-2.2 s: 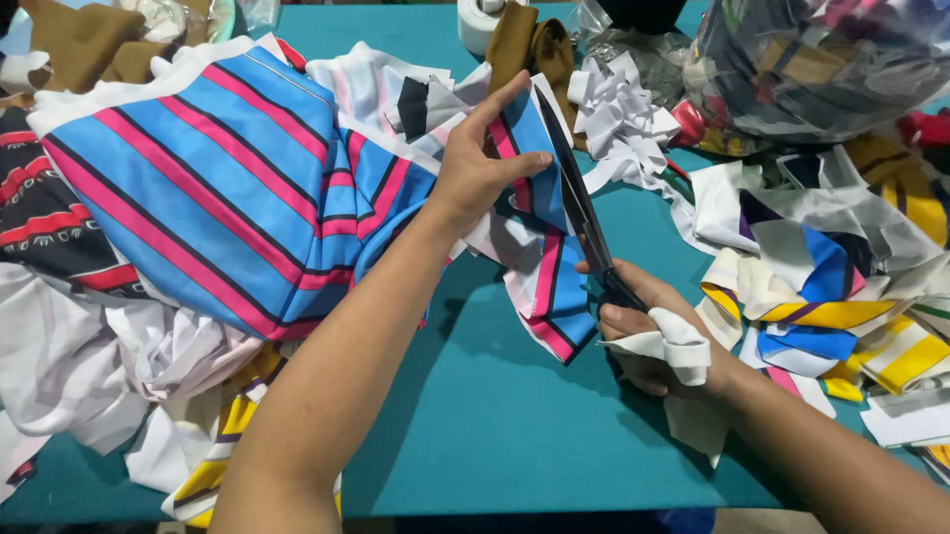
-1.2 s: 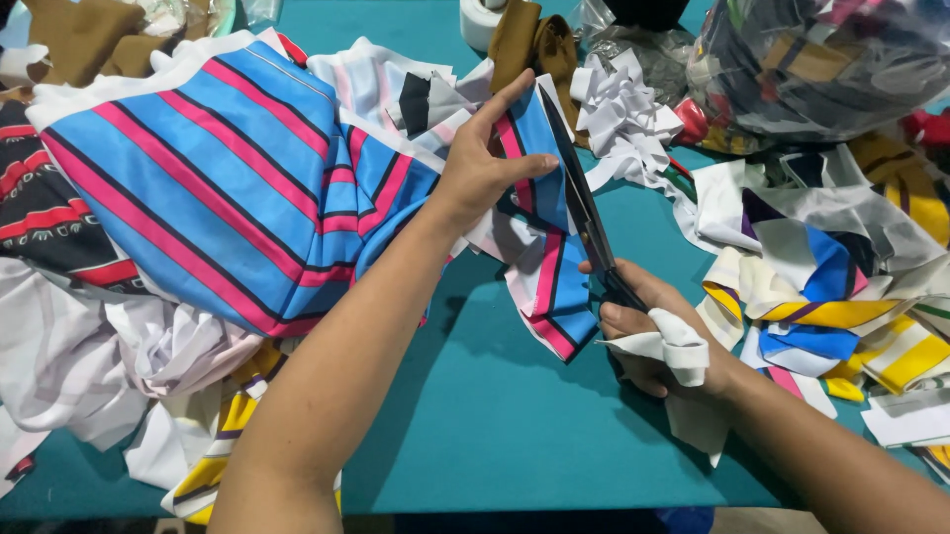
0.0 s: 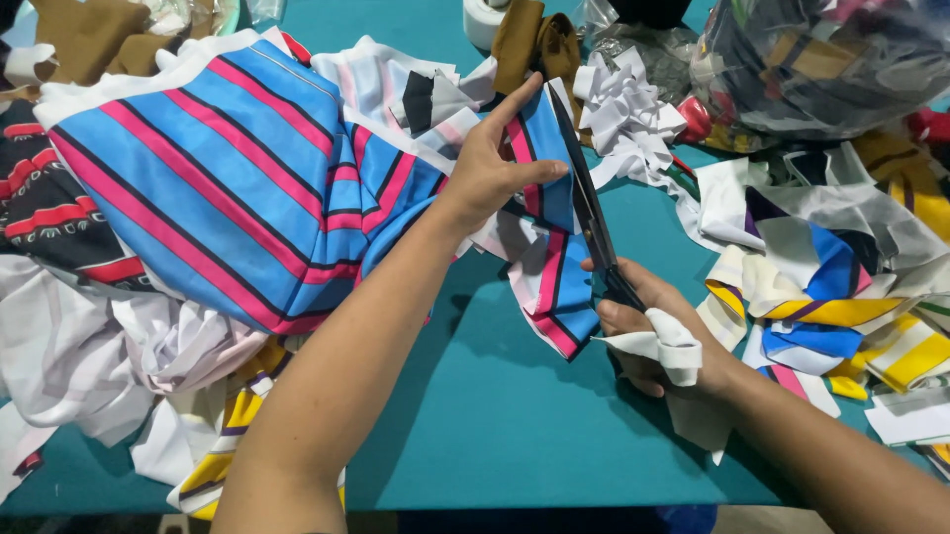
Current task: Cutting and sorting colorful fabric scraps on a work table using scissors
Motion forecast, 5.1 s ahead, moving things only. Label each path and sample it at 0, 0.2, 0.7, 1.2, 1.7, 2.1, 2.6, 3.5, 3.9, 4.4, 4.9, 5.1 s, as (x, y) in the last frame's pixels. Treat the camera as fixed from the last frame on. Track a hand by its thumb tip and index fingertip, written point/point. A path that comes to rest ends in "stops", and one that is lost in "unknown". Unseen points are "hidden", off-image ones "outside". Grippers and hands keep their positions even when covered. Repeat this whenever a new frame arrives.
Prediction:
large black scissors: (595, 234) (592, 232) (738, 193) (690, 160) (690, 164) (726, 141) (801, 127) (671, 219) (655, 259) (628, 227) (610, 234) (611, 229)
narrow blue and pink striped fabric strip: (549, 220) (546, 217) (554, 222) (586, 251) (579, 248) (574, 236) (569, 238) (553, 228) stops
left hand: (566, 169)/(539, 78) (550, 142)/(526, 75) (510, 136)/(523, 80) (606, 235)/(650, 149) (583, 172)/(621, 152) (532, 147)/(566, 124) (552, 147)/(557, 115) (534, 146)/(529, 91) (552, 152)/(544, 93) (544, 148)/(528, 79) (560, 162)/(543, 87) (569, 169)/(546, 86)
right hand: (599, 308)/(579, 263) (598, 306)/(577, 262) (707, 300)/(763, 187) (640, 213)/(703, 135) (637, 235)/(699, 149) (682, 218)/(740, 135) (733, 200)/(827, 121) (744, 283)/(678, 230) (757, 333)/(676, 273) (726, 290)/(626, 243) (688, 317)/(609, 252) (669, 310)/(607, 251)

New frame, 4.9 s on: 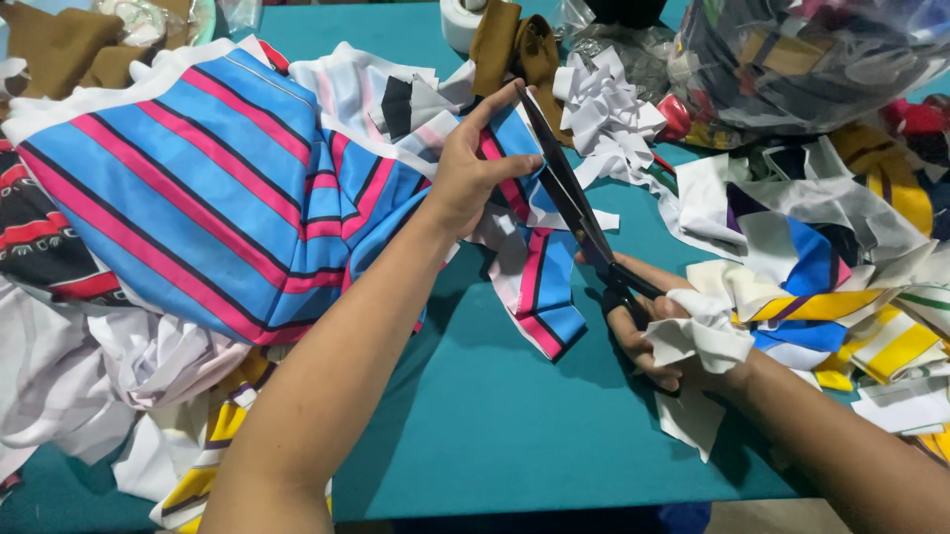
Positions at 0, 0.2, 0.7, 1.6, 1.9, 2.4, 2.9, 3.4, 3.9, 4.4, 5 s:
left hand: (538, 162)/(519, 87) (547, 168)/(522, 86) (556, 177)/(523, 88) (556, 184)/(517, 89) (558, 185)/(517, 89) (525, 137)/(516, 85) (545, 165)/(522, 85) (544, 167)/(522, 86) (540, 171)/(521, 86) (545, 175)/(524, 87) (546, 177)/(525, 88)
right hand: (667, 314)/(589, 251) (647, 307)/(587, 250) (637, 312)/(584, 254) (613, 313)/(589, 257) (609, 314)/(591, 256) (606, 320)/(595, 257) (623, 314)/(588, 263) (617, 316)/(588, 260) (611, 319)/(591, 260) (613, 317)/(590, 260) (605, 324)/(596, 259)

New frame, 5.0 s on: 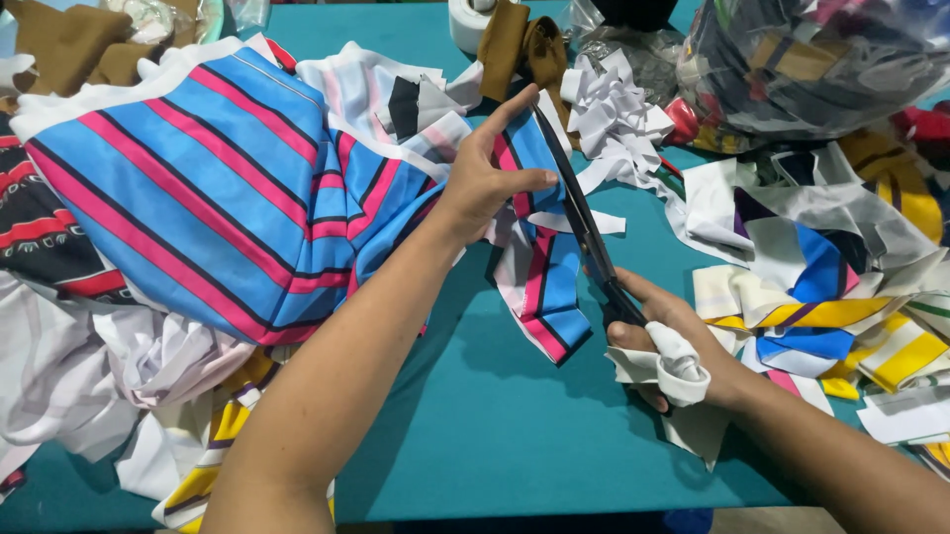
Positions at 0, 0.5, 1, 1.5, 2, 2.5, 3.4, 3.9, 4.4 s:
large black scissors: (591, 240) (591, 242) (601, 239) (744, 198) (677, 164) (698, 164) (755, 152) (692, 172) (732, 161)
narrow blue and pink striped fabric strip: (543, 233) (543, 233) (541, 237) (545, 248) (560, 298) (585, 259) (633, 277) (594, 276) (618, 290)
left hand: (556, 179)/(535, 90) (544, 160)/(530, 88) (513, 132)/(509, 85) (540, 166)/(566, 142) (592, 235)/(622, 237) (613, 207)/(628, 152) (655, 291)/(664, 270) (609, 223)/(588, 243) (660, 270)/(641, 278)
right hand: (613, 329)/(604, 263) (616, 326)/(597, 264) (625, 326)/(615, 248) (722, 302)/(757, 184) (645, 244)/(701, 154) (639, 246)/(708, 143) (688, 212)/(771, 135) (650, 246)/(708, 158) (687, 229)/(752, 151)

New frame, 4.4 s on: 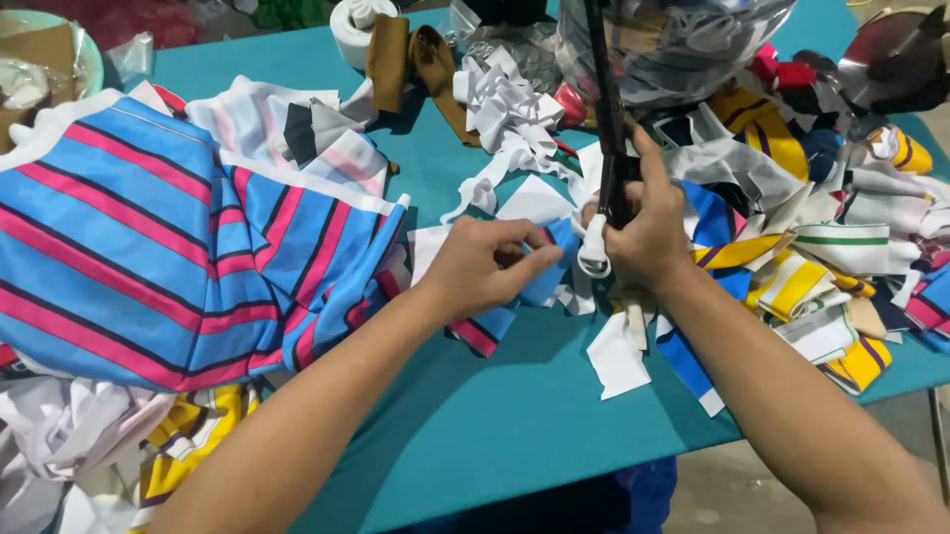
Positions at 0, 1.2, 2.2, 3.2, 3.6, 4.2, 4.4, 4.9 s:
large black scissors: (612, 136) (593, 149) (605, 129) (652, 147) (578, 174) (559, 224) (554, 238) (520, 241)
narrow blue and pink striped fabric strip: (531, 274) (503, 277) (505, 275) (552, 249) (521, 258) (491, 250) (488, 254) (482, 248)
left hand: (559, 249)/(545, 259) (505, 220)/(468, 201) (512, 217)/(535, 213) (532, 163)/(542, 125) (454, 152)/(461, 130) (412, 161)/(403, 117) (415, 167)/(397, 111) (428, 175)/(409, 110)
right hand: (587, 206)/(627, 125) (561, 218)/(597, 127) (579, 216)/(620, 124) (589, 220)/(686, 117) (566, 258)/(580, 168) (651, 260)/(583, 227) (646, 267)/(581, 242) (616, 275)/(539, 242)

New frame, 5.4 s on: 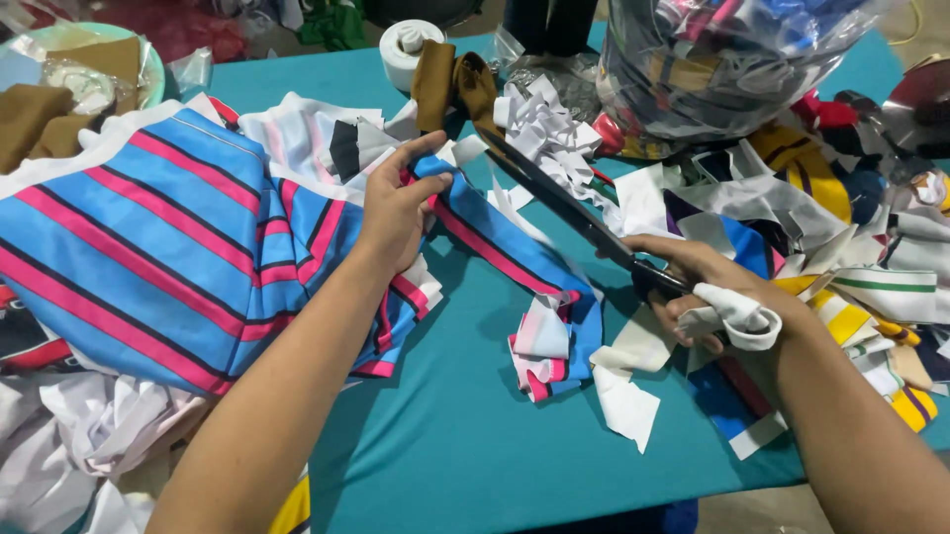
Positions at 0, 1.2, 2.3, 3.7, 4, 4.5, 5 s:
large black scissors: (609, 243) (624, 262) (542, 267) (546, 269) (545, 270) (542, 268) (557, 265)
narrow blue and pink striped fabric strip: (531, 264) (529, 263) (517, 263) (515, 264) (514, 264) (510, 260) (516, 255)
left hand: (450, 179)/(442, 134) (436, 169)/(452, 138) (479, 203)/(444, 126) (493, 212)/(452, 131) (495, 214)/(456, 132) (477, 184)/(447, 134) (457, 168)/(459, 170)
right hand: (668, 313)/(620, 243) (863, 323)/(737, 284) (604, 327)/(556, 288) (574, 342)/(552, 287) (564, 348)/(547, 295) (561, 347)/(543, 290) (565, 334)/(553, 285)

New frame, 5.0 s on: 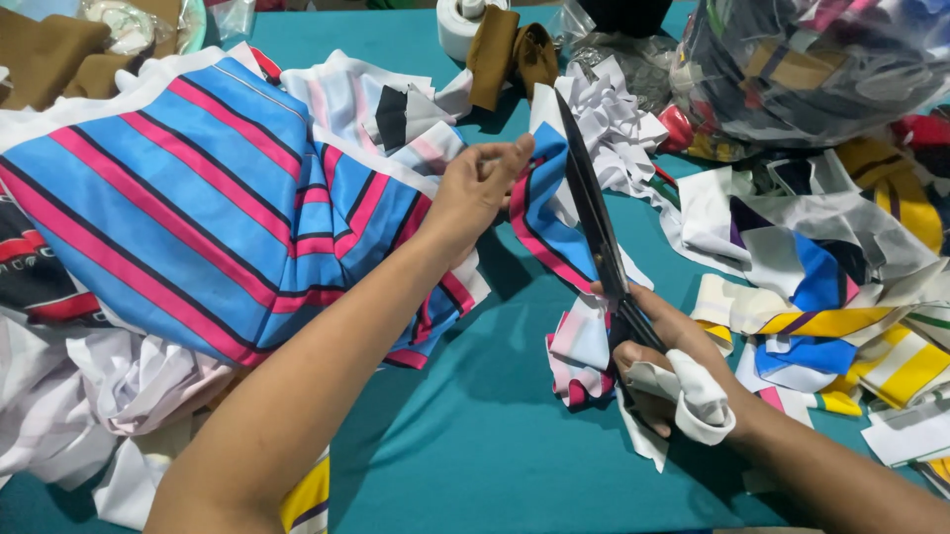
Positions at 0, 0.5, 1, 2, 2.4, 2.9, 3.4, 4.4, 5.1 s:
left hand: (520, 150)/(513, 151) (513, 145)/(501, 161) (531, 170)/(494, 88) (485, 145)/(502, 126) (511, 160)/(502, 110) (534, 183)/(516, 101) (546, 192)/(509, 104) (555, 199)/(514, 109) (559, 203)/(521, 111)
right hand: (612, 339)/(599, 284) (605, 350)/(586, 287) (607, 353)/(582, 295) (616, 356)/(598, 283) (618, 353)/(608, 281) (624, 350)/(591, 291) (631, 305)/(592, 295) (618, 346)/(591, 289) (622, 349)/(592, 292)

